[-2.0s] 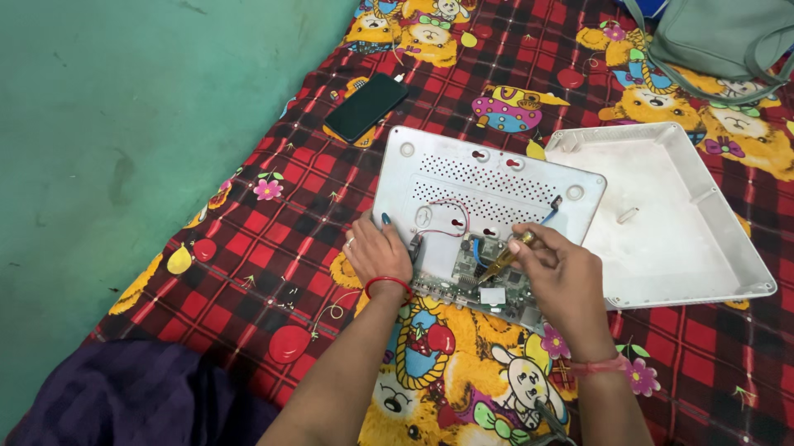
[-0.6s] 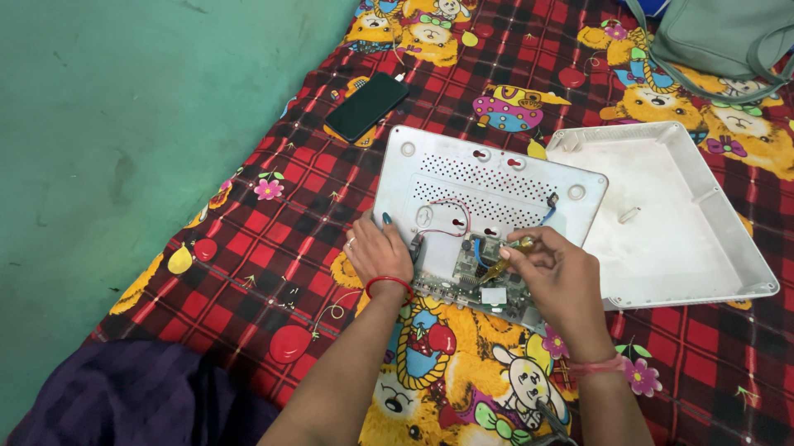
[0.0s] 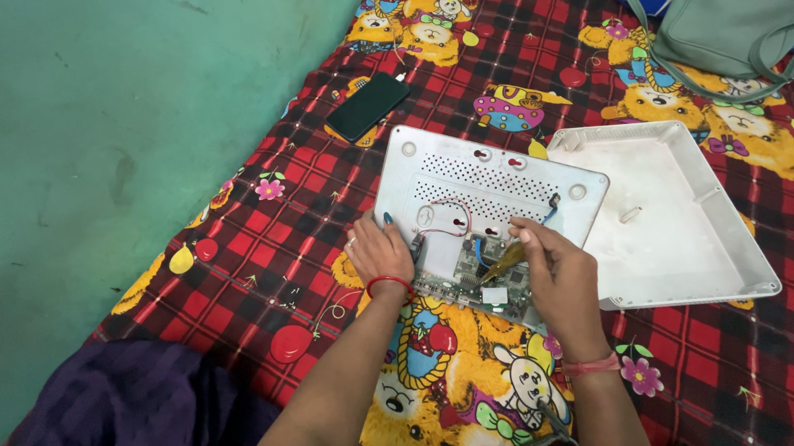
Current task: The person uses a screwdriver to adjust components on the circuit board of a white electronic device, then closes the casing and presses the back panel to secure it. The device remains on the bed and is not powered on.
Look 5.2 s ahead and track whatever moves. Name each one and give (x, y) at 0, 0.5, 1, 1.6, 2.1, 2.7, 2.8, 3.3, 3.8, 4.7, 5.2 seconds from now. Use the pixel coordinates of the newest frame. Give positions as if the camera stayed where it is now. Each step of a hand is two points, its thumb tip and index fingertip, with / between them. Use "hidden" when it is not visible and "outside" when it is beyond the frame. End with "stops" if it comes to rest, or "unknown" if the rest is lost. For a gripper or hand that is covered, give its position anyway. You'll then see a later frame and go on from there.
right hand: (524, 232)/(516, 217) (524, 236)/(517, 215) (512, 242)/(510, 225) (510, 242)/(520, 245) (509, 245)/(528, 255) (513, 244)/(516, 239) (514, 244)/(516, 234) (515, 250)/(517, 211) (503, 247)/(504, 237) (513, 241)/(516, 234) (516, 238)/(529, 232)

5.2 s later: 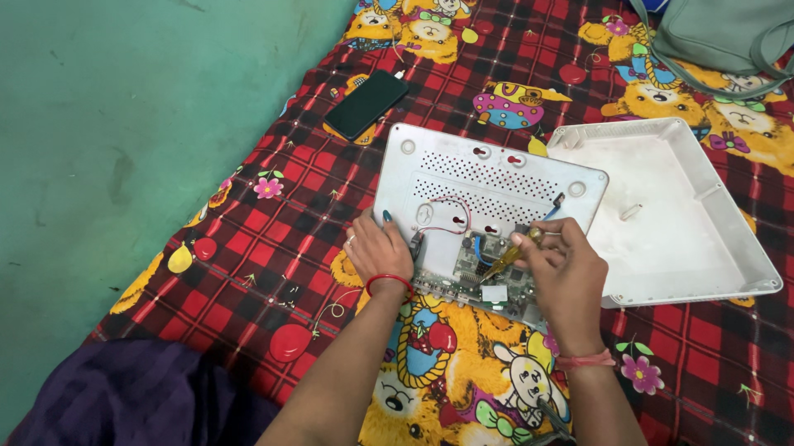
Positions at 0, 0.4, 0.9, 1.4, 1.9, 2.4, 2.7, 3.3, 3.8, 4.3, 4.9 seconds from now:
right hand: (518, 236)/(531, 230) (524, 237)/(528, 215) (523, 235)/(523, 214) (526, 238)/(527, 220) (530, 238)/(532, 219) (521, 236)/(527, 220) (519, 237)/(525, 222) (515, 237)/(532, 227) (518, 232)/(521, 228) (521, 233)/(516, 225) (519, 233)/(517, 221)

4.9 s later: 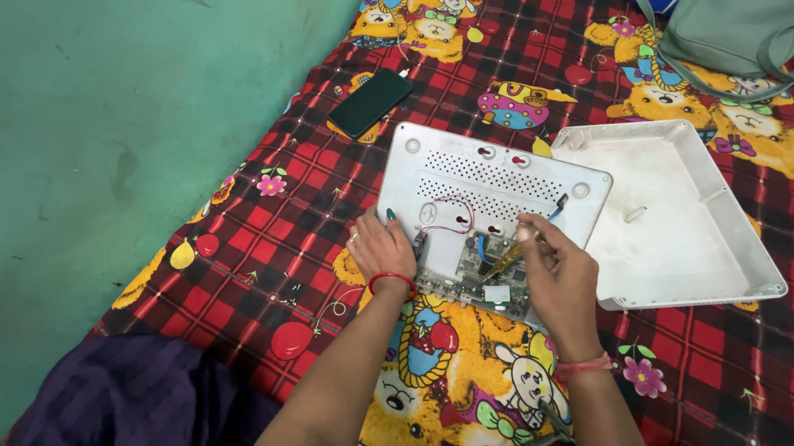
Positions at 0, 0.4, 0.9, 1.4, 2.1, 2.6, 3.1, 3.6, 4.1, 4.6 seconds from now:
yellow-handled screwdriver: (509, 256) (508, 258) (509, 256) (513, 252) (517, 249) (515, 248) (514, 247) (512, 247) (515, 250) (529, 248)
left hand: (392, 219)/(377, 205) (392, 218)/(376, 206) (392, 218)/(377, 206) (397, 207)/(380, 213) (449, 218)/(423, 197) (471, 270)/(477, 218) (470, 263)/(481, 216) (468, 263)/(479, 217) stops
right hand: (524, 234)/(522, 222) (519, 241)/(516, 220) (523, 245)/(519, 217) (525, 241)/(524, 211) (526, 239)/(525, 210) (524, 240)/(523, 211) (521, 238)/(522, 213) (515, 244)/(516, 213) (515, 245)/(522, 224) (529, 240)/(541, 223)

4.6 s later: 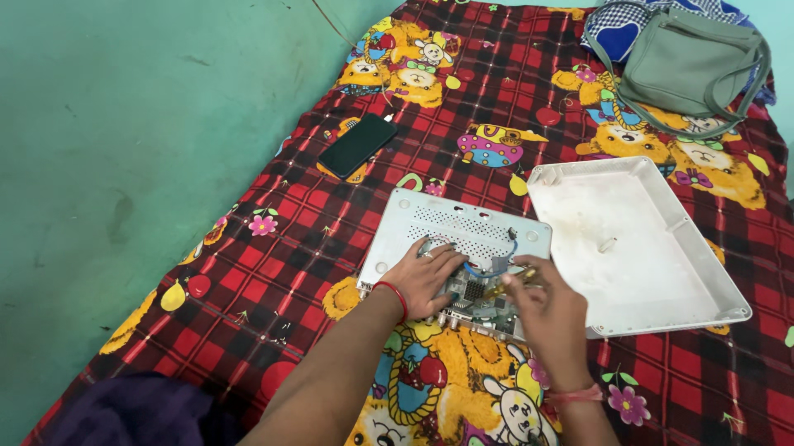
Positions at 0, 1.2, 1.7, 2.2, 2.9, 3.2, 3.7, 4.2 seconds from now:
yellow-handled screwdriver: (506, 285) (530, 276) (523, 292) (521, 286) stops
right hand: (506, 277)/(516, 261) (542, 267)/(547, 258) (529, 279)/(533, 268) (528, 279)/(530, 266) (524, 281)/(525, 268) (530, 275)/(533, 262) (519, 281)/(519, 270) (525, 280)/(526, 269)

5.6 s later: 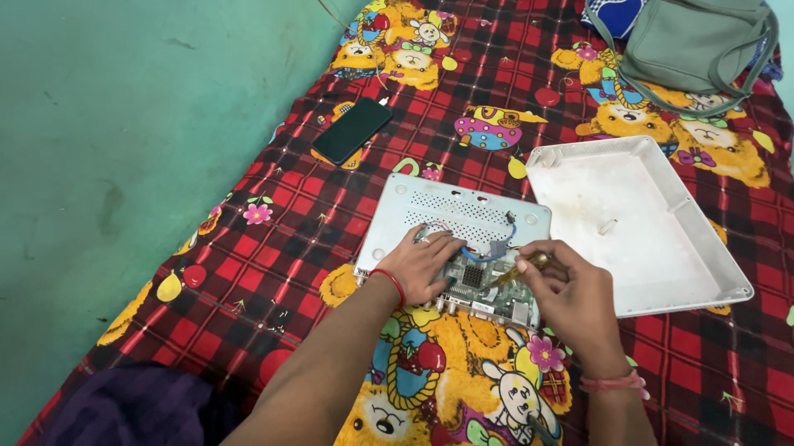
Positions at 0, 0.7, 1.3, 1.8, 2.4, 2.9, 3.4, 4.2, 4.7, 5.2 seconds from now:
yellow-handled screwdriver: (514, 273) (521, 272) (508, 275) (503, 276) (502, 276) (500, 275) (496, 281) (498, 271) (500, 271) (509, 261)
right hand: (520, 264)/(522, 252) (528, 264)/(532, 252) (512, 267)/(512, 255) (507, 270)/(506, 258) (502, 270)/(509, 256) (505, 263)/(508, 248) (498, 271)/(497, 253) (507, 266)/(503, 243) (504, 267)/(510, 248) (519, 260)/(521, 238)

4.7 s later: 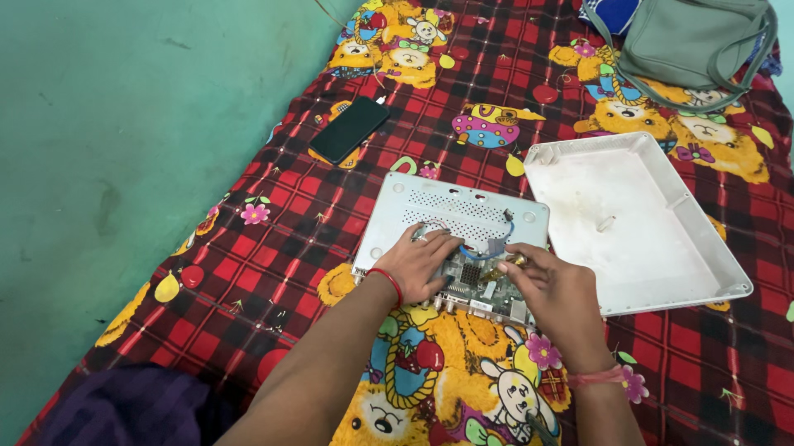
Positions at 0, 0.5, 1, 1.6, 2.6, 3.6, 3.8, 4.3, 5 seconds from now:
yellow-handled screwdriver: (499, 270) (508, 260) (571, 267) (565, 281) (543, 273) (576, 261) (564, 262) (559, 253) (541, 259)
right hand: (503, 267)/(509, 248) (518, 260)/(520, 237) (596, 257)/(597, 247) (579, 267)/(581, 259) (564, 255)/(566, 256) (612, 249)/(610, 245) (588, 250)/(589, 246) (586, 244)/(586, 238) (548, 255)/(550, 246)

